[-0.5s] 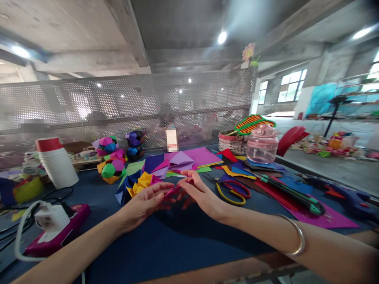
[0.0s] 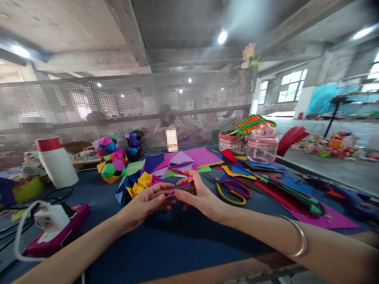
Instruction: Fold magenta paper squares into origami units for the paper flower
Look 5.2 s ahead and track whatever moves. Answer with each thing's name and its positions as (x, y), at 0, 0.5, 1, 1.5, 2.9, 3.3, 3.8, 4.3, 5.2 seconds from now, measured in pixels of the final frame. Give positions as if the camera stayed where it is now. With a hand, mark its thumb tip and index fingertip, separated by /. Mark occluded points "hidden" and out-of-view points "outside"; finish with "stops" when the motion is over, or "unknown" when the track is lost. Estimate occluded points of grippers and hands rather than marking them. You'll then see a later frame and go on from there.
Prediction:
magenta paper square: (176, 190) (176, 195) (174, 202) (171, 212) (187, 227) stops
left hand: (167, 195)/(174, 187) (164, 185)/(169, 186) (168, 192)/(170, 194) (169, 202)/(169, 188) unknown
right hand: (175, 191)/(182, 173) (184, 200)/(180, 174) (181, 200)/(177, 172) (189, 213)/(171, 215) (189, 227)/(198, 218) (187, 221)/(195, 219) (188, 215)/(195, 219) (188, 215)/(196, 221) (187, 211)/(197, 222)

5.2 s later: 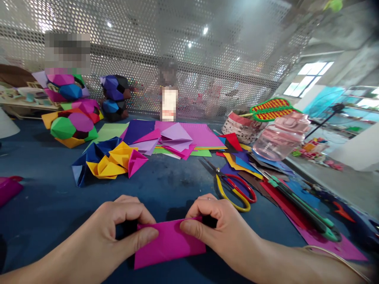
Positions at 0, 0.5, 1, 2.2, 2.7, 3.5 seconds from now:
magenta paper square: (170, 243) (170, 243) (167, 245) (175, 242) stops
left hand: (155, 223)/(150, 239) (154, 222)/(149, 240) (154, 219)/(150, 238) (150, 269)/(174, 253) (149, 260)/(173, 252) (148, 264)/(172, 253)
right hand: (177, 219)/(189, 235) (177, 218)/(189, 234) (179, 219)/(188, 229) (179, 218)/(188, 225) (176, 218)/(185, 215) (181, 212)/(190, 218)

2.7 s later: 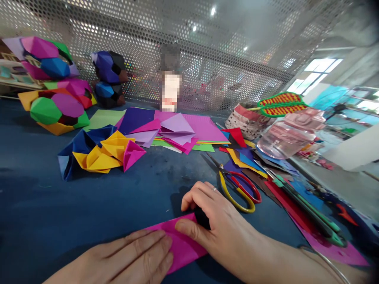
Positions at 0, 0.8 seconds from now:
right hand: (177, 220)/(186, 216) (182, 211)/(191, 219)

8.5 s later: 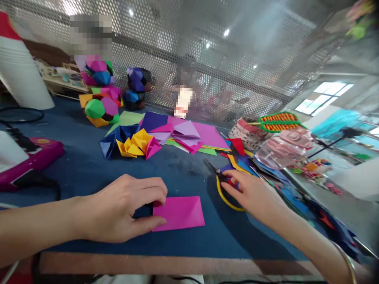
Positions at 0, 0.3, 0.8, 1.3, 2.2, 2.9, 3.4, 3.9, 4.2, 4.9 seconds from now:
magenta paper square: hidden (178, 216) (181, 171) (172, 175) (177, 179) (174, 180) (174, 178) (176, 184) (174, 183) (174, 188)
right hand: (226, 182)/(223, 176) (190, 226)/(195, 201) (188, 178)/(187, 180) (167, 197)/(178, 179) (185, 180)/(178, 167) (186, 182)/(176, 164) (178, 192)/(181, 164) (181, 181)/(181, 182) (177, 187)/(183, 183) (180, 182)/(184, 188)

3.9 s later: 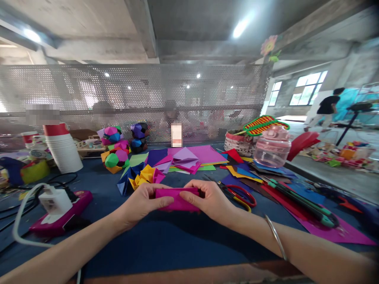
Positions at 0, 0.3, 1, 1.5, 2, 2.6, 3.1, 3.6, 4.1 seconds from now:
magenta paper square: (176, 199) (175, 199) (176, 203) (176, 204) (176, 204) (176, 220) (177, 224) (178, 227) (181, 222)
left hand: (177, 200)/(178, 193) (177, 198)/(177, 197) (178, 200)/(177, 203) (177, 201)/(176, 203) (177, 199)/(175, 205) (173, 208)/(161, 217) (171, 209)/(159, 219) (171, 212)/(165, 220) (162, 234)/(185, 235)
right hand: (178, 195)/(182, 198) (177, 200)/(184, 199) (179, 196)/(186, 203) (178, 199)/(187, 203) (177, 198)/(186, 203) (177, 210)/(185, 209) (179, 208)/(184, 210) (181, 211)/(186, 213) (182, 211)/(187, 214)

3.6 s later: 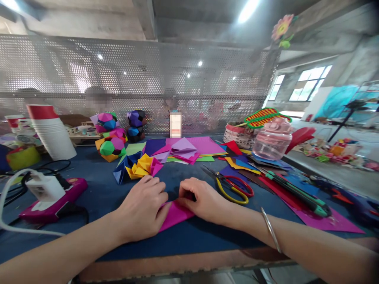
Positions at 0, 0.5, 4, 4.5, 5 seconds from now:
magenta paper square: (176, 215) (179, 211) (173, 208) (164, 215) hidden
scissors with red and yellow handles: (229, 185) (229, 185) (225, 173) (184, 199) (201, 194)
left hand: (170, 201)/(163, 209) (160, 222)/(183, 223) (158, 212)/(167, 226) (157, 213)/(157, 227) unknown
right hand: (179, 200)/(184, 202) (180, 199)/(186, 203) (217, 180)/(208, 172) (176, 199)/(167, 196) (196, 193)/(185, 189)

